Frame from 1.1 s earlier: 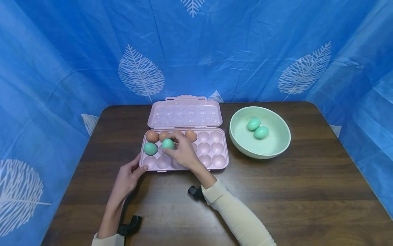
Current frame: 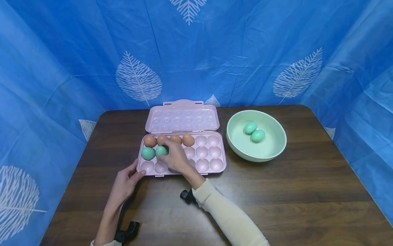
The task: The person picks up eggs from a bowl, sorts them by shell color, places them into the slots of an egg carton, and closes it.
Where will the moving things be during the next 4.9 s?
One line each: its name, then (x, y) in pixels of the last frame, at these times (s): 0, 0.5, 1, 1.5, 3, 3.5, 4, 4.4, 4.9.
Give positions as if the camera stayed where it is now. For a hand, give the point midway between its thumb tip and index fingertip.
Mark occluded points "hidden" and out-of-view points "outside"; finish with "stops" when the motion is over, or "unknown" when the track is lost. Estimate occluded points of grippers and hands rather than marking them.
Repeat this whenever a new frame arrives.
right hand: (159, 151) (158, 151) (161, 150) (168, 147) (196, 138) (210, 135) (226, 133) (243, 130) (252, 128)

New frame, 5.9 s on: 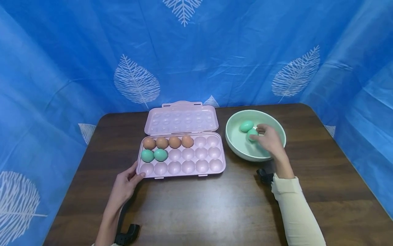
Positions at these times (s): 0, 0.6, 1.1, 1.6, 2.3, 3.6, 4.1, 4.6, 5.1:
green egg: (252, 135) (248, 140) (246, 138) (246, 135) (246, 128) (224, 136) (214, 139) (207, 142) (197, 145)
right hand: (257, 131) (251, 139) (249, 137) (248, 134) (250, 128) (227, 137) (218, 140) (211, 143) (200, 147)

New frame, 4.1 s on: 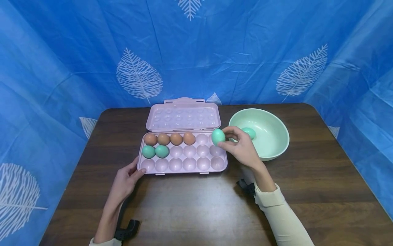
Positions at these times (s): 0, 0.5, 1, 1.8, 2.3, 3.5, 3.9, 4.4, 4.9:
green egg: (218, 137) (211, 139) (201, 143) (184, 148) (179, 150) (175, 151) stops
right hand: (221, 138) (214, 141) (203, 145) (186, 150) (181, 151) (175, 150) (177, 151) (180, 150) (187, 143)

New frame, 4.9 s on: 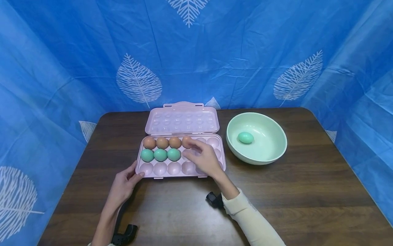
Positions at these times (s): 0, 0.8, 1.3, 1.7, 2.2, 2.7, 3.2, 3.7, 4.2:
green egg: (246, 138) (246, 138) (246, 138) (246, 138) (246, 138) (246, 138) (246, 138) (241, 137) (235, 143)
right hand: (186, 146) (203, 141) (214, 139) (226, 135) (242, 130) (249, 130) (246, 132) (244, 133) (239, 141)

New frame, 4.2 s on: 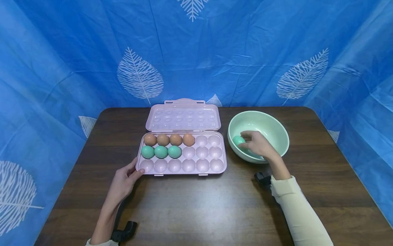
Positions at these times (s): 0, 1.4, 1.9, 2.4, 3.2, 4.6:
green egg: (239, 141) (240, 139) (243, 132) (247, 127) (238, 127) (197, 146)
right hand: (241, 140) (241, 139) (244, 132) (249, 128) (241, 128) (198, 148)

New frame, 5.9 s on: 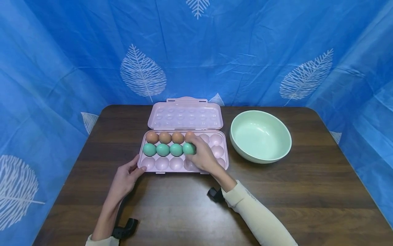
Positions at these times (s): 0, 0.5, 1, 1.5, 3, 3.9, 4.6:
pink plastic egg carton with hinged lid: (185, 133) (185, 133) (185, 133) (185, 132) (182, 134) (180, 147) (183, 151)
left hand: (143, 161) (143, 160) (143, 160) (142, 160) (142, 161) (142, 157) (160, 168)
right hand: (187, 149) (188, 149) (208, 124) (215, 109) (226, 103) (213, 152) (201, 168)

